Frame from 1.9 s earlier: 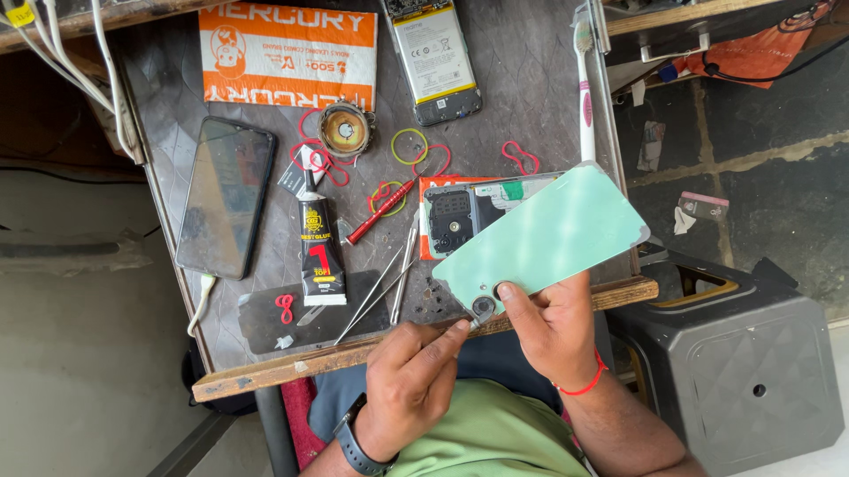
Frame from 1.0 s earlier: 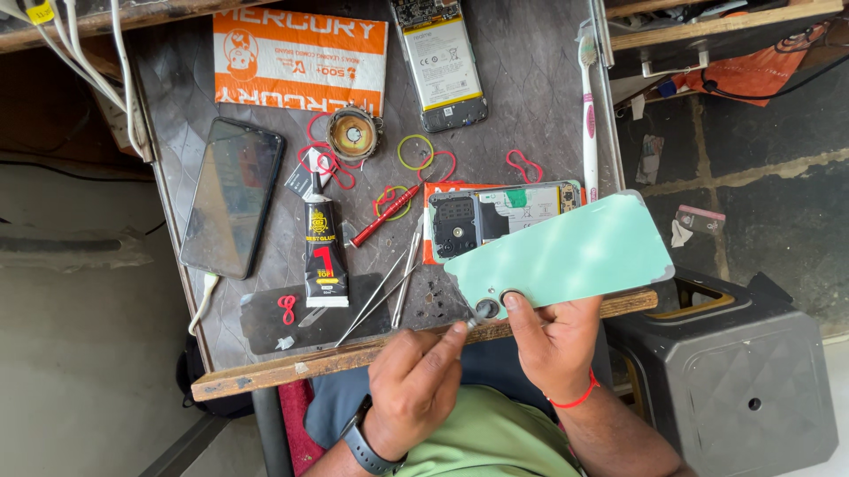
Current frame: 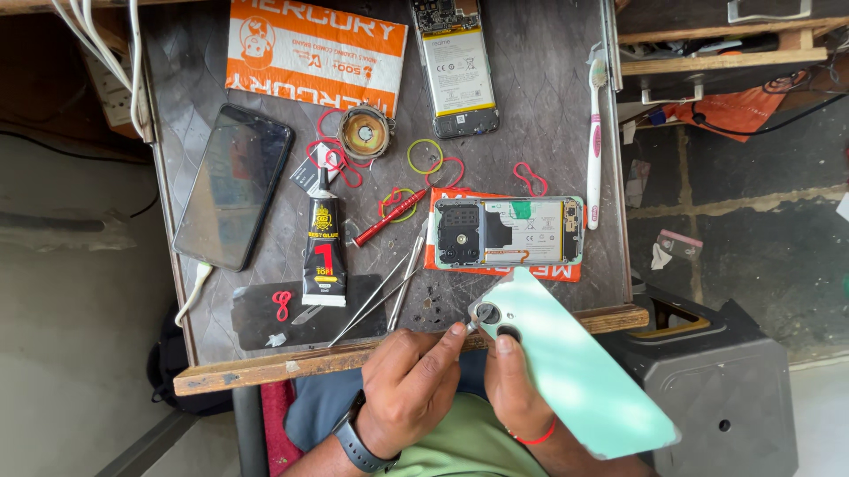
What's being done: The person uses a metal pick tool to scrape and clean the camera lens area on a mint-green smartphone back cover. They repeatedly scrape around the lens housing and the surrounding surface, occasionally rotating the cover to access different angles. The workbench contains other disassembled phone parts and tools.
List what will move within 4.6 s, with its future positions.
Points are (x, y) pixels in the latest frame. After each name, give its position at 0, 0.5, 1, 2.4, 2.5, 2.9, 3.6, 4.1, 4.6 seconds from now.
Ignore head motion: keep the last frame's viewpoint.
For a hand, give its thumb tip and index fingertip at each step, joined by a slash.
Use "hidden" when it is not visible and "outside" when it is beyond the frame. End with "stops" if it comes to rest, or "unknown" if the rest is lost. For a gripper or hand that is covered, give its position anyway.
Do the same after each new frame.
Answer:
mint-green phone back cover: (573, 363) (556, 387) (538, 396) (477, 366) stops
metal pick tool: (464, 331) (452, 347) (443, 332) (448, 323) (442, 314) (442, 313) (448, 323) (438, 311) (445, 320)
left hand: (451, 349)/(461, 324) (455, 351)/(453, 328) (461, 341)/(473, 334) (435, 337)/(442, 317) (431, 336)/(438, 313) stops
right hand: (503, 334)/(500, 321) (505, 341)/(507, 318) (503, 372)/(498, 314) (495, 329)/(483, 297) stops

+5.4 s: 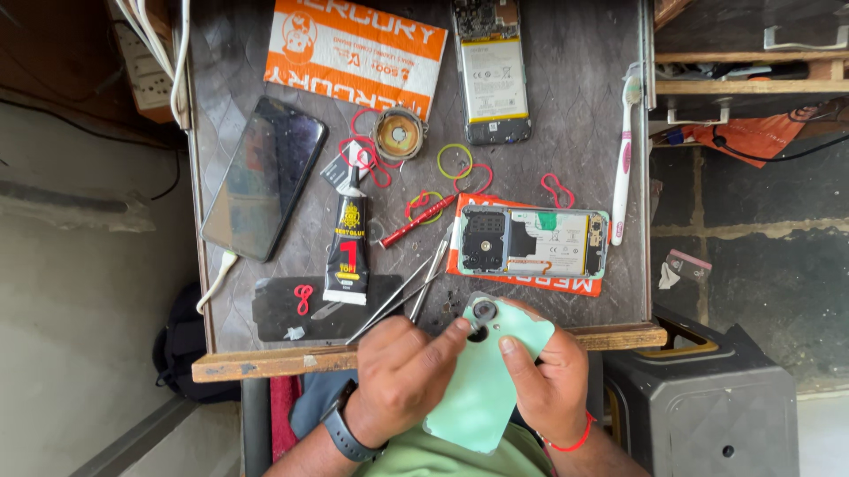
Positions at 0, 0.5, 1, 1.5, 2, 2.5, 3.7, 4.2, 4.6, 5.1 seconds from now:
mint-green phone back cover: (487, 374) (487, 370) (485, 368) (487, 368) (496, 355) (519, 283) (485, 313) (451, 281) stops
metal pick tool: (468, 325) (468, 323) (462, 314) (465, 316) hidden hidden (436, 318) (514, 285) stops
left hand: (446, 338)/(461, 314) (449, 338)/(462, 314) (447, 338)/(462, 316) (448, 334)/(460, 309) (451, 332)/(460, 309) (441, 346)/(444, 329) (442, 327)/(435, 316) (488, 313)/(514, 283) (482, 307)/(514, 280) (479, 314)/(513, 285)
right hand: (506, 340)/(498, 306) (506, 340)/(501, 305) (507, 339)/(505, 305) (509, 338)/(507, 303) (519, 329)/(520, 293) (490, 279)/(503, 243) (520, 288)/(548, 227) (510, 287)/(503, 254) (515, 292)/(502, 259) (516, 293)/(506, 258)

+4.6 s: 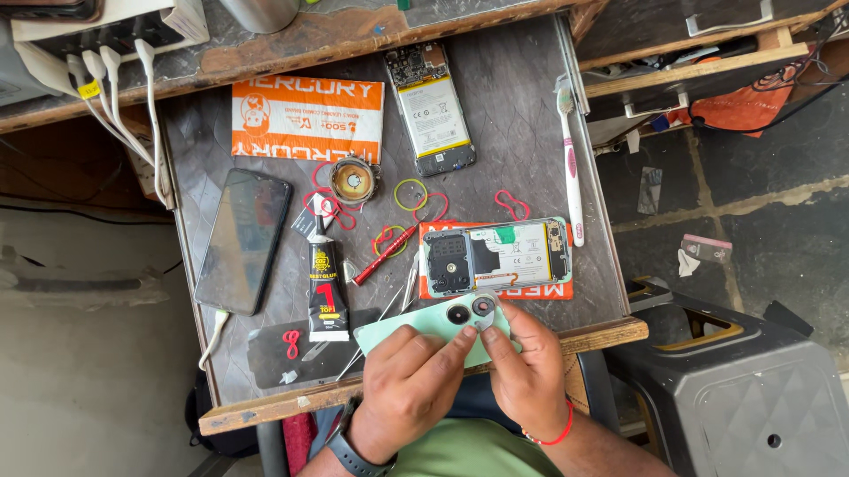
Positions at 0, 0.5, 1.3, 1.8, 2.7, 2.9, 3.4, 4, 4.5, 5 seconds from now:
mint-green phone back cover: (431, 333) (430, 332) (431, 334) (429, 335) (430, 336) (432, 334) (435, 312) stops
metal pick tool: (476, 327) (471, 328) (467, 320) (462, 317) (470, 327) (465, 320) (482, 322) stops
left hand: (451, 350)/(466, 321) (451, 356)/(465, 326) (448, 348)/(460, 320) (446, 347)/(456, 320) (448, 347)/(459, 319) (451, 347)/(459, 317) (465, 345)/(474, 321) (469, 339)/(477, 312) (470, 339)/(478, 313) (471, 345)/(480, 316)
right hand: (488, 329)/(472, 301) (488, 330)/(475, 299) (484, 331)/(475, 299) (486, 330)/(477, 300) (487, 336)/(484, 301) (485, 334)/(484, 301) (500, 325)/(487, 285) (504, 324)/(487, 287) stops

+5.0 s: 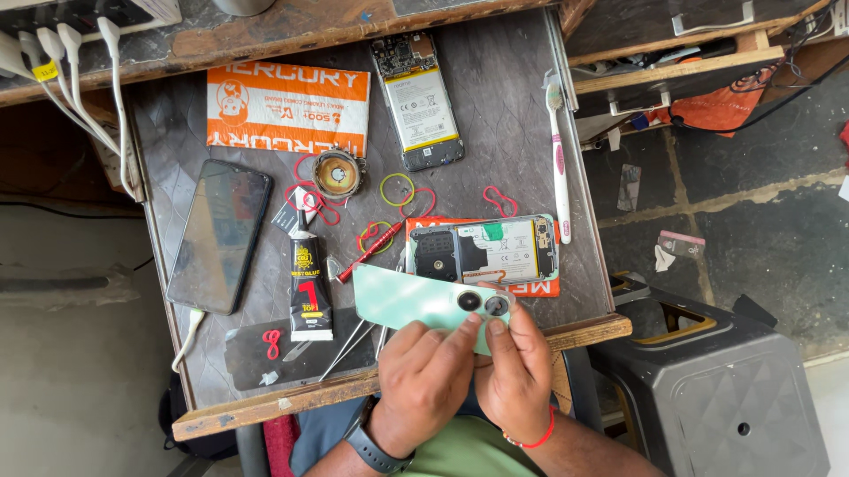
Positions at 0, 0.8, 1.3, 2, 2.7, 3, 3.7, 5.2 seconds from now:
metal pick tool: (482, 315) (482, 318) (480, 316) (484, 320) (487, 318) (486, 320) (484, 317) (460, 312)
left hand: (466, 345)/(477, 316) (467, 346)/(479, 318) (462, 343)/(473, 314) (463, 343)/(475, 316) (466, 345)/(478, 318) (466, 343)/(478, 319) (465, 344)/(478, 315) (417, 332)/(447, 306)

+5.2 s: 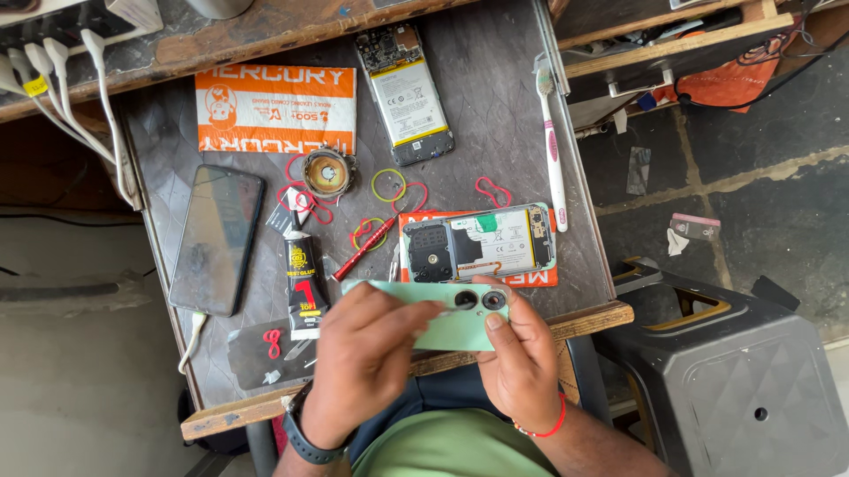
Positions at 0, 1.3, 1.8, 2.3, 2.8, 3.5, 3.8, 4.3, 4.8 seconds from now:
mint-green phone back cover: (427, 315) (435, 366) (467, 370) stops
metal pick tool: (448, 307) hidden (434, 317) (442, 324) (444, 332) (439, 322) (436, 324) (445, 329) (440, 324)
left hand: (407, 329)/(434, 302) (354, 352)/(340, 323) (423, 345)/(426, 319) (427, 356)/(438, 324) (427, 361)/(439, 334) (423, 358)/(435, 327) stops
right hand: (490, 320)/(475, 281) (488, 311)/(473, 296) (474, 311)/(467, 296) stops

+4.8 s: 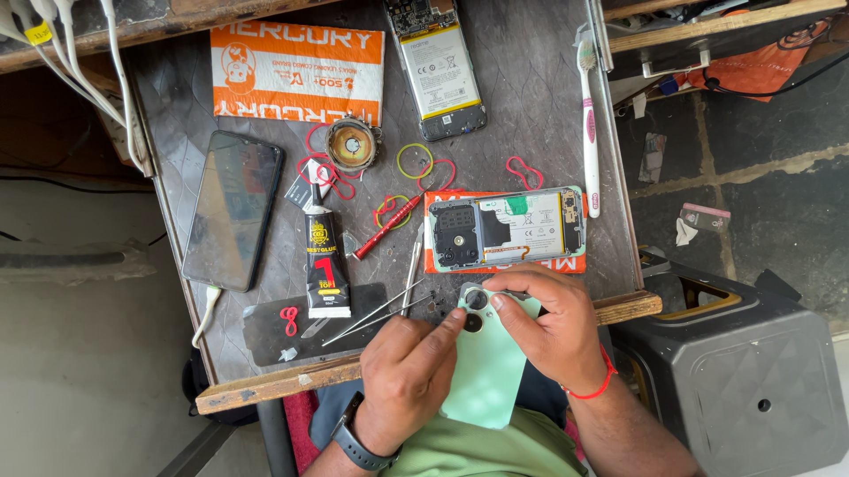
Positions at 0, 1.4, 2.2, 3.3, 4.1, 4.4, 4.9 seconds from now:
metal pick tool: (466, 309) (460, 319) (464, 315) (465, 315) (471, 325) (470, 321) (473, 314)

